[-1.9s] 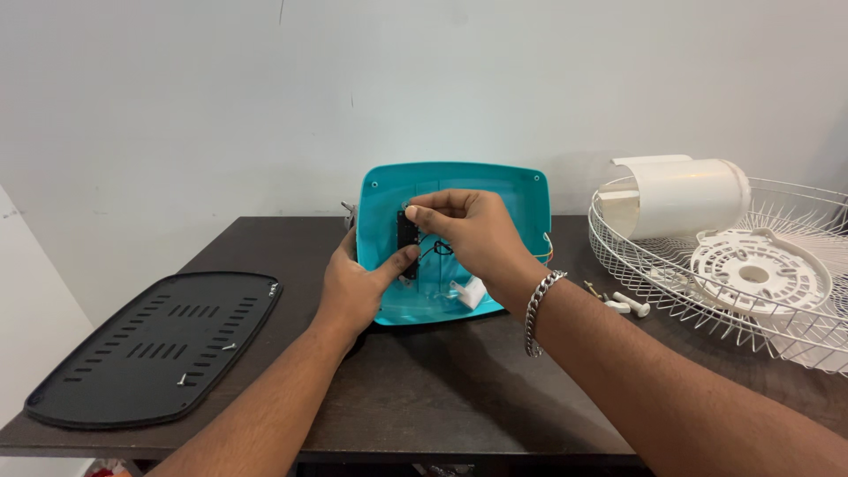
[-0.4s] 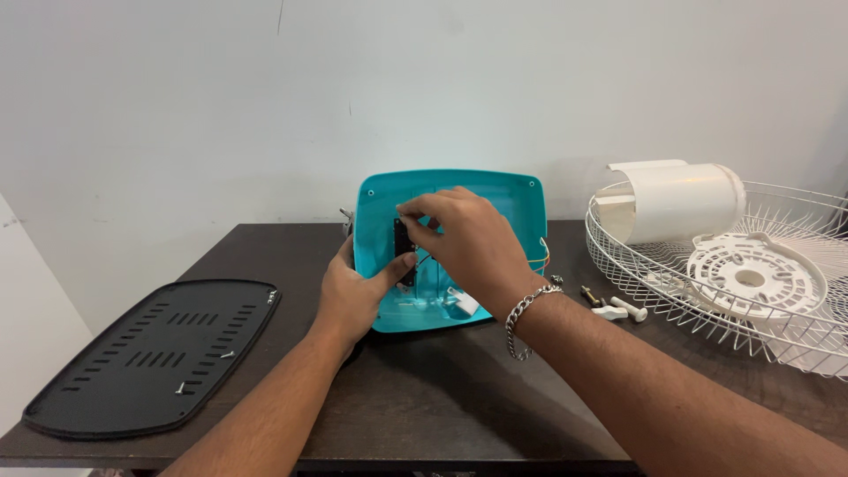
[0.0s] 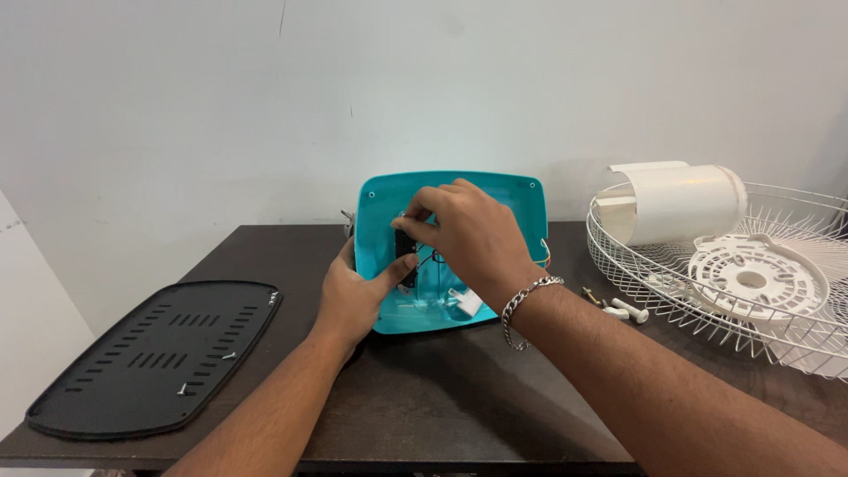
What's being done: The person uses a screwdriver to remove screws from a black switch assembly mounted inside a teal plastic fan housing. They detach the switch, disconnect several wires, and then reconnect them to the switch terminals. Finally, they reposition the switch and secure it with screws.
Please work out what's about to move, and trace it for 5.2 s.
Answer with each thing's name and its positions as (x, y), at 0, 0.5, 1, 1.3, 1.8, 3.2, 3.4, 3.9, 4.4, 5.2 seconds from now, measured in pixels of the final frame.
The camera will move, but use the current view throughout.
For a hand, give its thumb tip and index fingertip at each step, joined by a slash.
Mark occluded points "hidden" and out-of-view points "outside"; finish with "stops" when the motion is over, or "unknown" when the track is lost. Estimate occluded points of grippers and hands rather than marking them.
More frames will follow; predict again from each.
green-handled screwdriver: hidden hidden hidden hidden hidden (491, 221) (453, 227) (443, 229) stops
left hand: (418, 257)/(394, 242) (419, 258)/(397, 245) (418, 258)/(395, 240) (418, 258)/(395, 245) (416, 259)/(395, 246) (397, 244)/(375, 230) (397, 246)/(354, 209) stops
right hand: (400, 229)/(420, 226) (407, 223)/(414, 218) (403, 229)/(420, 211) (404, 227)/(408, 217) (418, 227)/(445, 229) (469, 224)/(474, 212) (431, 240)/(442, 220) (422, 239)/(435, 221) (426, 234)/(434, 218) (430, 232)/(440, 220)

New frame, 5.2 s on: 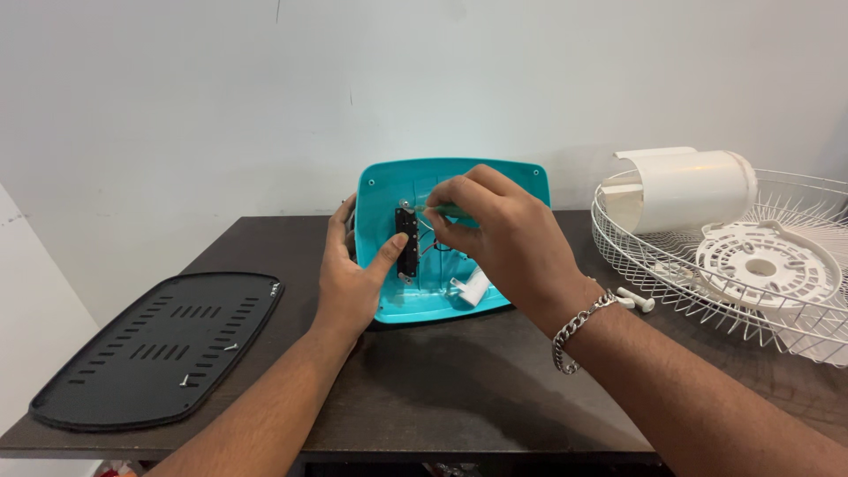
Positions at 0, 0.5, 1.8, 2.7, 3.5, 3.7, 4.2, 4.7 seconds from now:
green-handled screwdriver: (444, 211) (441, 207) (430, 197) hidden (433, 199) hidden hidden hidden
right hand: (430, 220)/(439, 208) (428, 218)/(439, 207) (444, 211)/(433, 142) (433, 244)/(401, 204) (423, 239)/(400, 200) (424, 239)/(401, 202) (412, 247)/(387, 211) (415, 241)/(392, 214)

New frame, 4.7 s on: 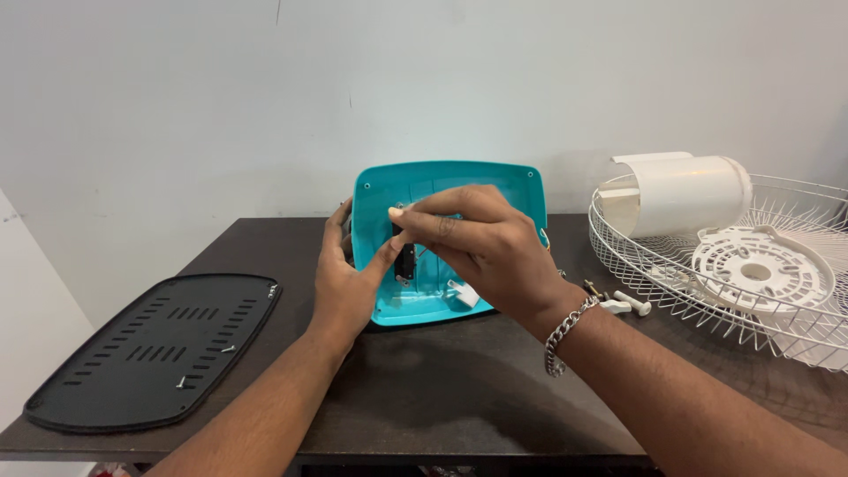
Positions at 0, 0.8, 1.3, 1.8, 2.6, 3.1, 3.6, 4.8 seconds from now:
green-handled screwdriver: hidden hidden (414, 212) hidden hidden hidden (414, 205) (421, 237)
left hand: (398, 239)/(354, 200) (399, 239)/(356, 200) (399, 240)/(353, 201) (404, 248)/(358, 197) stops
right hand: (411, 243)/(389, 216) (413, 253)/(384, 217) (435, 245)/(409, 182) (416, 237)/(392, 190) (418, 238)/(402, 206) (422, 238)/(395, 205) (432, 223)/(408, 185) (419, 251)/(408, 231)

